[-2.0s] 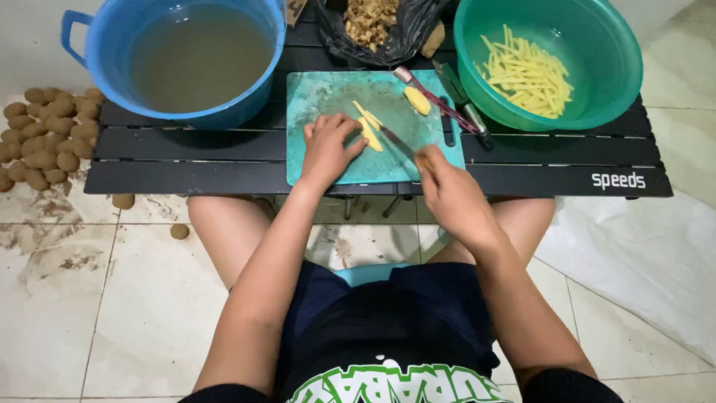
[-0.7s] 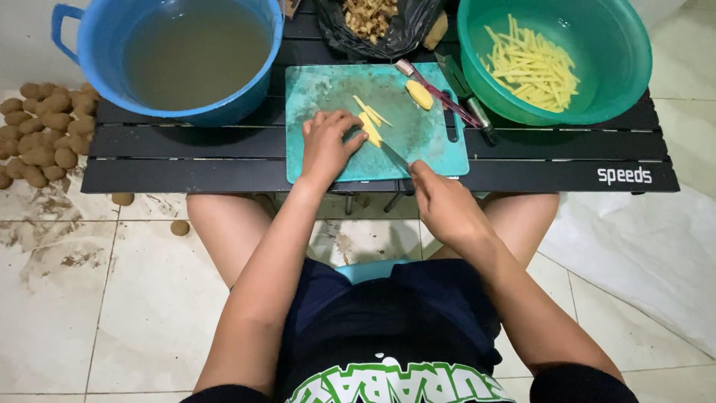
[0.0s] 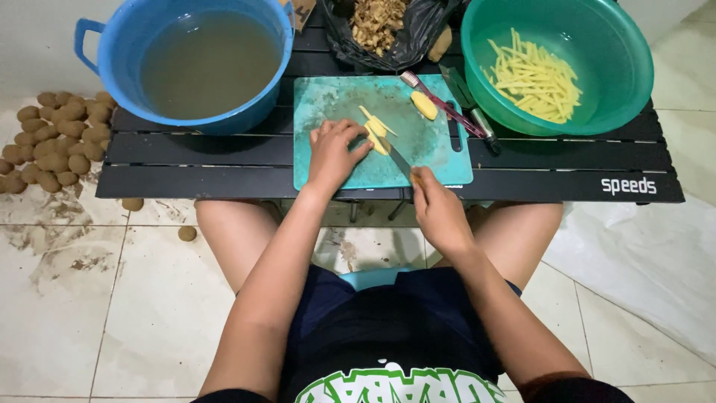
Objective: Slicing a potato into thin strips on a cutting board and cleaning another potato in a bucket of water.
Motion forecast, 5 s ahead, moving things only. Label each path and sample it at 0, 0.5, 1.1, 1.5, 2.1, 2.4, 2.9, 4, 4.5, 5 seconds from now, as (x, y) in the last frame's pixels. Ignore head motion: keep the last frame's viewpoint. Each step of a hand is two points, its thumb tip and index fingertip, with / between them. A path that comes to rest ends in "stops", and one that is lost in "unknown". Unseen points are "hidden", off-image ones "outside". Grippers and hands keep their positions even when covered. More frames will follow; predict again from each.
orange-handled knife: (408, 172) (432, 159) (386, 149) (389, 154) (390, 160) (395, 174) (408, 177) (433, 150) (450, 165) (448, 171)
left hand: (370, 147)/(367, 138) (370, 148)/(367, 140) (368, 149)/(360, 141) (357, 147)/(370, 123) (357, 145)/(371, 121) (349, 142)/(362, 116) (347, 134)/(350, 113) (361, 149)/(364, 146) (363, 124)/(359, 104) (379, 133)/(373, 109)
right hand: (416, 187)/(412, 171) (443, 176)/(440, 159) (398, 171)/(390, 152) (398, 177)/(392, 155) (395, 173)/(394, 155) (401, 197)/(398, 178) (422, 194)/(420, 179) (444, 161)/(441, 146) (466, 178)/(462, 164) (462, 183)/(459, 170)

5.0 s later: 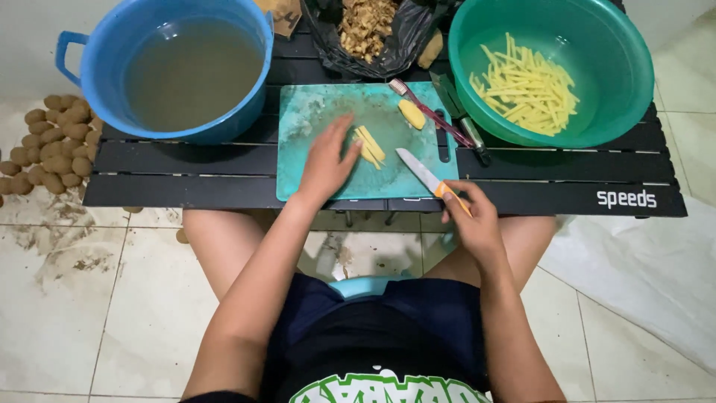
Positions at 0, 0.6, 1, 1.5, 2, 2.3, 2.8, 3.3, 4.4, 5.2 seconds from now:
orange-handled knife: (433, 182) (408, 155) (401, 161) (565, 76) (513, 132) (430, 149) (416, 124) (413, 104) (455, 126) (453, 126)
small bunch of potato strips: (369, 147) (372, 150) (368, 154) (551, 36) (516, 87) hidden hidden hidden hidden hidden
peeled potato wedge: (412, 114) (412, 114) (412, 114) (412, 114) (412, 114) (412, 114) (412, 114) (412, 114) (412, 114) (374, 140)
large pile of potato strips: (528, 87) (528, 87) (528, 87) (528, 87) (528, 87) (528, 87) (526, 103) (541, 97) (534, 87) (534, 87)
left hand: (362, 144)/(356, 119) (360, 156)/(362, 148) (359, 151)/(363, 145) (329, 143)/(334, 143) (347, 127)/(349, 123) (520, 89)/(526, 70) (517, 128)/(527, 87) (562, 40)/(548, 35) (395, 97)/(392, 63) (370, 117)/(369, 130)
right hand: (447, 196)/(445, 182) (418, 155)/(415, 150) (413, 162)/(408, 155) (570, 93)/(580, 81) (518, 163)/(527, 140) (432, 162)/(435, 145) (437, 163)/(436, 150) (439, 164)/(441, 146) (461, 147)/(462, 135) (459, 149)/(463, 134)

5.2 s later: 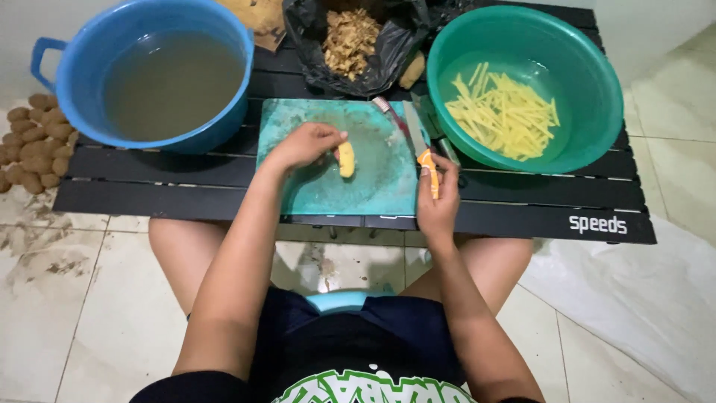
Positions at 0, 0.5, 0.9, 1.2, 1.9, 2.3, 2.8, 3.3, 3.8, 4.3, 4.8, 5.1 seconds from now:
orange-handled knife: (422, 150) (403, 159) (395, 165) (390, 168) (383, 191) (373, 208) (378, 202) (382, 196) (382, 191) (375, 185) stops
peeled potato wedge: (346, 159) (337, 162) (336, 167) (331, 172) (341, 182) stops
left hand: (341, 137)/(341, 150) (344, 182)/(329, 144) (347, 186)/(323, 160) (345, 186)/(318, 165) (334, 196)/(334, 165) (327, 167)/(325, 153) (326, 172)/(334, 168) (324, 171)/(335, 167) (325, 173)/(334, 172) stops
right hand: (427, 173)/(431, 159) (411, 177)/(415, 162) (402, 187)/(405, 173) (398, 188)/(401, 173) (398, 209)/(396, 195) (382, 230)/(383, 217) (389, 211)/(386, 195) (400, 205)/(392, 190) (401, 199)/(393, 186) (393, 191)/(387, 181) (391, 191)/(386, 181) (387, 192)/(379, 183)

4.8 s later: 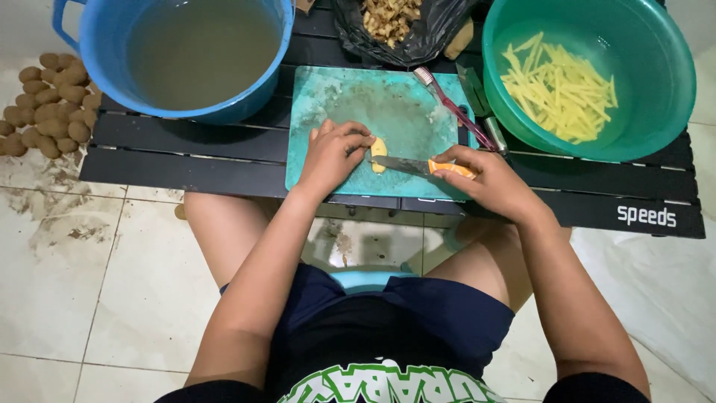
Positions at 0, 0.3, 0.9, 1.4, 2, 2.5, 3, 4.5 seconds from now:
orange-handled knife: (422, 167) (417, 167) (416, 178) (423, 179) (438, 181) (449, 180) (460, 174) (416, 184)
left hand: (363, 150)/(370, 149) (362, 150)/(371, 151) (363, 151)/(371, 150) (363, 150)/(372, 150) (372, 176)/(365, 168) (369, 173)/(363, 172) (390, 23)/(387, 24) (367, 164)/(371, 138)
right hand: (438, 171)/(432, 161) (433, 172)/(424, 162) (432, 185)/(425, 172) (440, 189)/(435, 174) (449, 193)/(448, 179) (462, 195)/(464, 180) (469, 191)/(471, 179) (426, 199)/(427, 185)

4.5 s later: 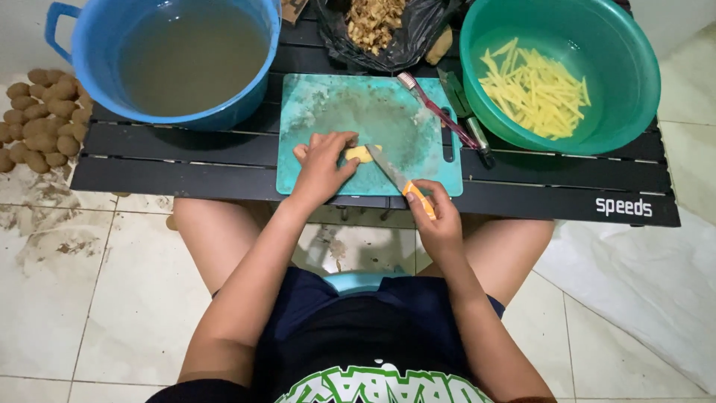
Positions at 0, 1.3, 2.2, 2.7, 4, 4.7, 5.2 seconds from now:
left hand: (355, 166)/(357, 141) (360, 164)/(355, 151) (360, 164)/(355, 153) (360, 166)/(355, 153) (360, 140)/(355, 143) (362, 139)/(358, 138) (362, 40)/(373, 39)
right hand: (412, 197)/(412, 184) (409, 204)/(414, 195) (403, 205)/(406, 197) (402, 205)/(403, 200) (407, 202)/(410, 197) (408, 199)/(409, 193) (411, 205)/(409, 199)

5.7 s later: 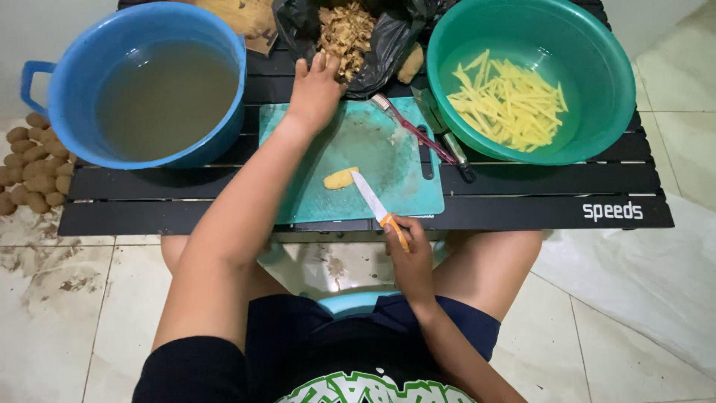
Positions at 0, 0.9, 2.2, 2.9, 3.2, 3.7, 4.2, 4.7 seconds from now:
orange-handled knife: (380, 213) (385, 216) (379, 212) (376, 207) (378, 213) (377, 221) (396, 222) (381, 235)
left hand: (333, 93)/(341, 90) (335, 188)/(342, 179) (336, 186)/(344, 178) (335, 186)/(344, 178) (335, 186)/(343, 177) (336, 186)/(341, 177) (338, 201)/(329, 189) (338, 203)/(327, 193)
right hand: (389, 227)/(387, 220) (397, 231)/(398, 215) (394, 227)/(387, 213) (389, 218)/(387, 208) (392, 228)/(391, 216) (387, 234)/(390, 222) (405, 236)/(408, 222) (390, 250)/(392, 236)

